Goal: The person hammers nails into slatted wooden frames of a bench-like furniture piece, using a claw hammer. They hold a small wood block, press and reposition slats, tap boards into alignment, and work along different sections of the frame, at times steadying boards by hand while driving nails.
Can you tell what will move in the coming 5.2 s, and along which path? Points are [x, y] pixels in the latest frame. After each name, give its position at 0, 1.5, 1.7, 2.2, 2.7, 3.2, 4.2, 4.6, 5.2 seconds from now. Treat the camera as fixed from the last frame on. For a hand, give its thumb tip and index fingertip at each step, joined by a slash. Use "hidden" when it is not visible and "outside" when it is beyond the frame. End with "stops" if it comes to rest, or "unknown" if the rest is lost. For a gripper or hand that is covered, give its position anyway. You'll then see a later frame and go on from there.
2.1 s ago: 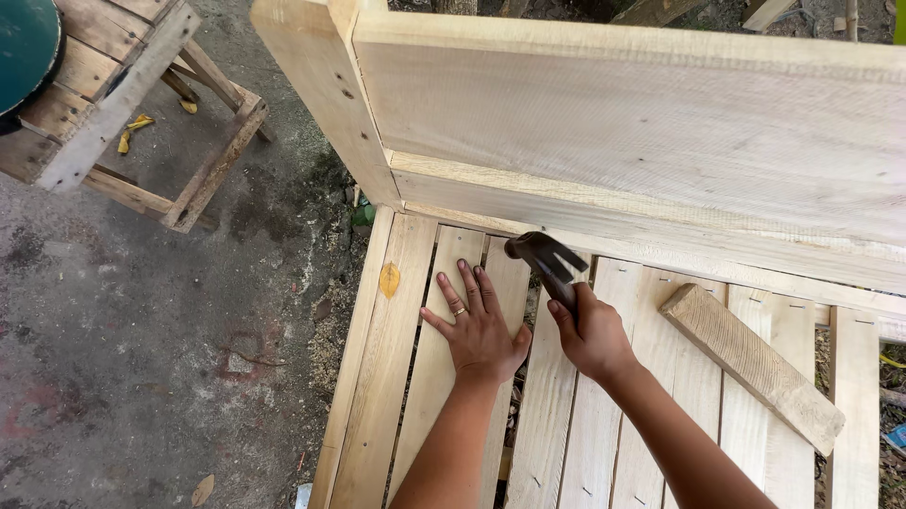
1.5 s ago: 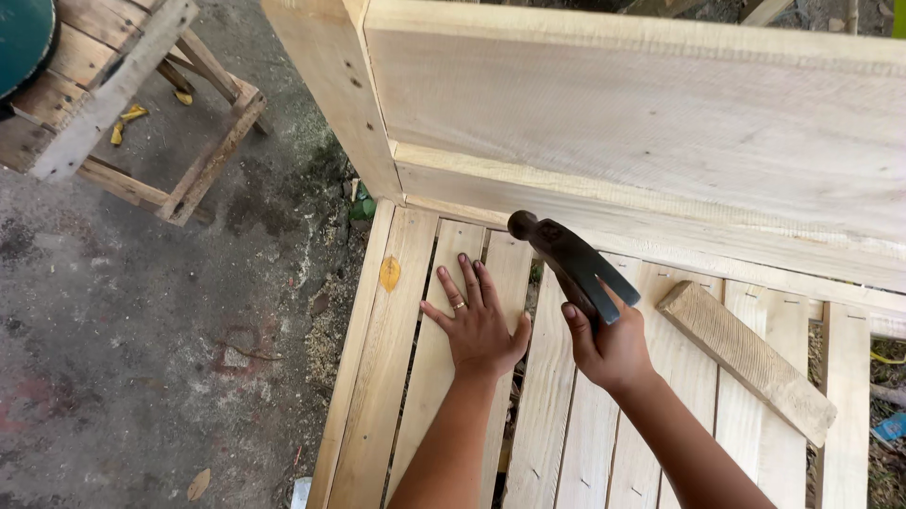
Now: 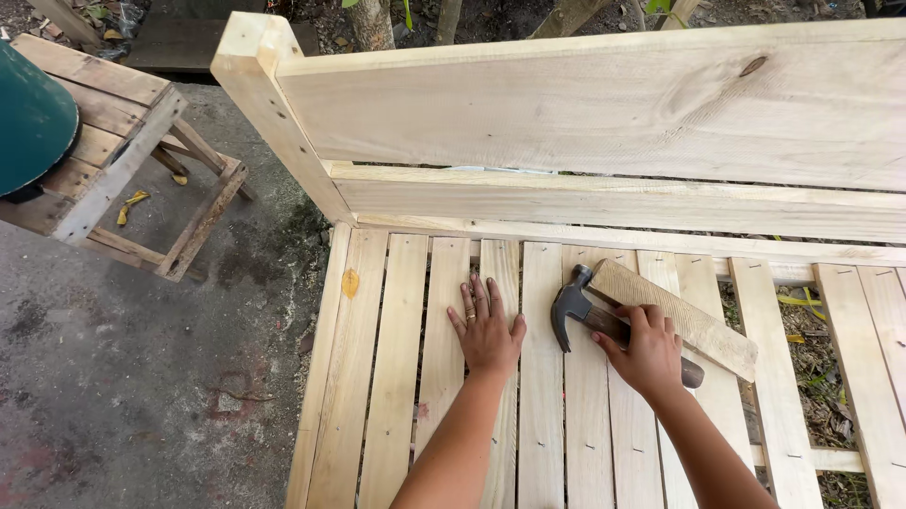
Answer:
claw hammer: [617, 328] [628, 337] [628, 337] [628, 337] [628, 337] [628, 337] [628, 337] [624, 342] [530, 295]
pale wooden slat with strong grain: [500, 396] [509, 396] [513, 394] [517, 384] [512, 387] [504, 379] [499, 381] stops
left hand: [522, 315]/[488, 280] [498, 297]/[486, 308] [474, 300]/[467, 279] [490, 312]/[490, 282] [503, 329]/[535, 311] [507, 325]/[529, 308] [515, 323]/[521, 312] [515, 320]/[521, 293] [505, 319]/[513, 295]
right hand: [600, 336]/[623, 315] [504, 324]/[538, 301] [508, 333]/[538, 308] [489, 334]/[537, 317] [501, 334]/[540, 320] [487, 333]/[533, 317] [571, 366]/[577, 332] [613, 354]/[648, 350] [533, 312]/[538, 327]

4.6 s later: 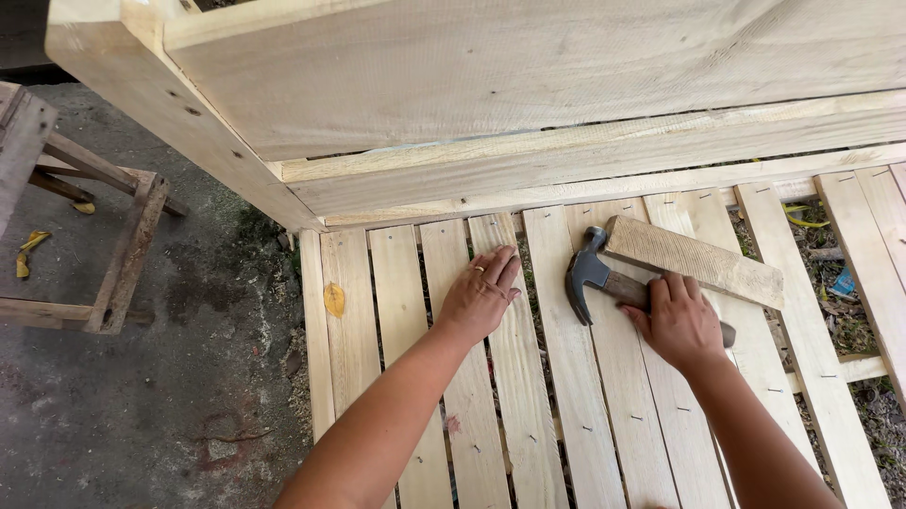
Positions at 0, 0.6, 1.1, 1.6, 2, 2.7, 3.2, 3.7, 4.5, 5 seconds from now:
claw hammer: [637, 294] [537, 267] [546, 269] [547, 284] [532, 270] [549, 260] [577, 254] [532, 250] [648, 264] [713, 269]
left hand: [517, 293]/[517, 262] [508, 294]/[510, 267] [509, 292]/[512, 265] [506, 290]/[506, 274] [506, 290]/[506, 273] [509, 289]/[507, 277] [508, 290]/[506, 281] [489, 275]/[466, 243] [524, 278]/[486, 243] [542, 286]/[489, 251]
right hand: [624, 307]/[658, 295] [540, 283]/[546, 297] [544, 282]/[550, 303] [542, 286]/[553, 303] [535, 286]/[548, 306] [556, 275]/[555, 296] [557, 260]/[553, 280] [527, 254]/[543, 280] [635, 285]/[652, 279] [650, 254]/[672, 228]

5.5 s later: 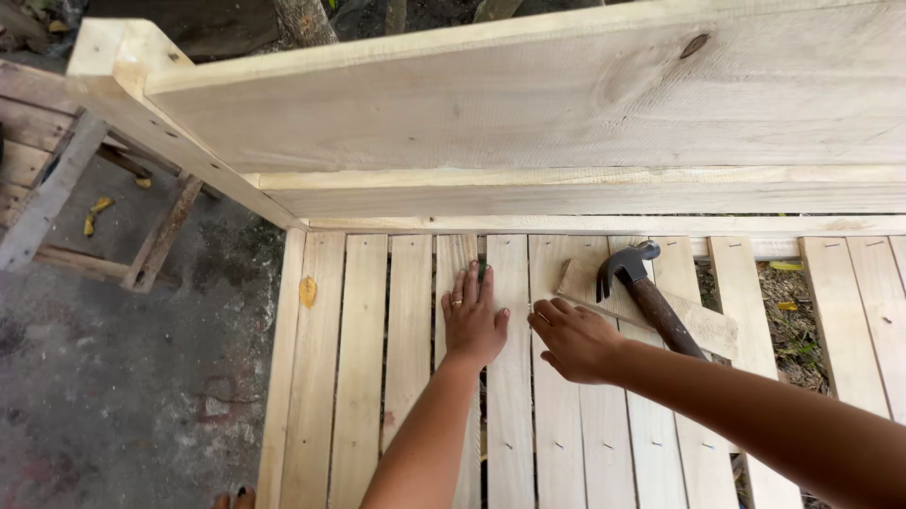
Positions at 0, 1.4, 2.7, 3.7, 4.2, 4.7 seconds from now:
claw hammer: [653, 303] [653, 303] [537, 292] [552, 291] [556, 287] [524, 282]
left hand: [506, 308]/[484, 268] [511, 351]/[545, 323] [523, 339]/[540, 315] [525, 342]/[543, 318] [523, 337]/[530, 323] [478, 297]/[485, 282]
right hand: [542, 354]/[535, 314] [467, 352]/[518, 330] [541, 324]/[555, 333] [552, 326]/[567, 323] [560, 329]/[575, 329] [541, 314]/[555, 328]

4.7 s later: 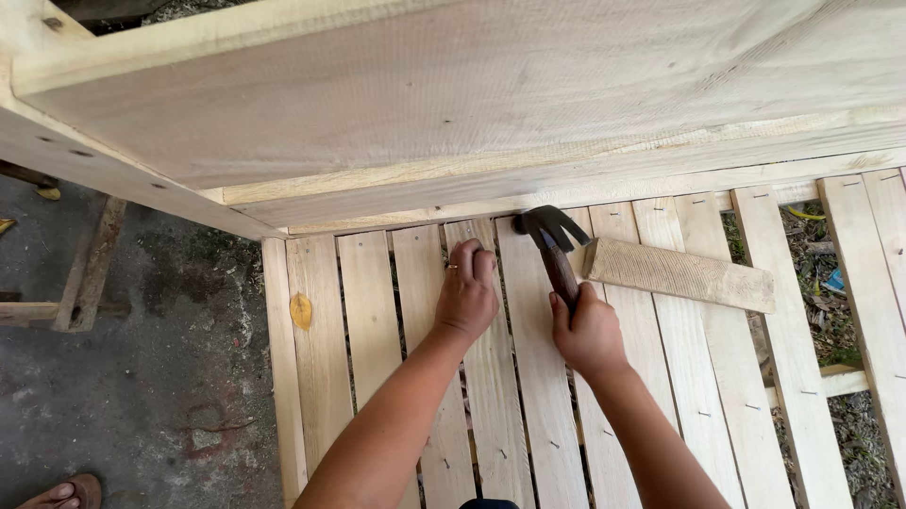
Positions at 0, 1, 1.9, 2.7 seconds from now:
claw hammer: [559, 269] [507, 269] [739, 363] [692, 298]
small wood block: [678, 274] [678, 274] [549, 318] [368, 339]
left hand: [483, 278]/[490, 262] [425, 267]/[413, 248] [500, 266]/[525, 245] [479, 283]/[443, 241]
right hand: [560, 292]/[574, 303] [507, 285]/[529, 291] [693, 359]/[684, 371] [670, 319]/[704, 318]

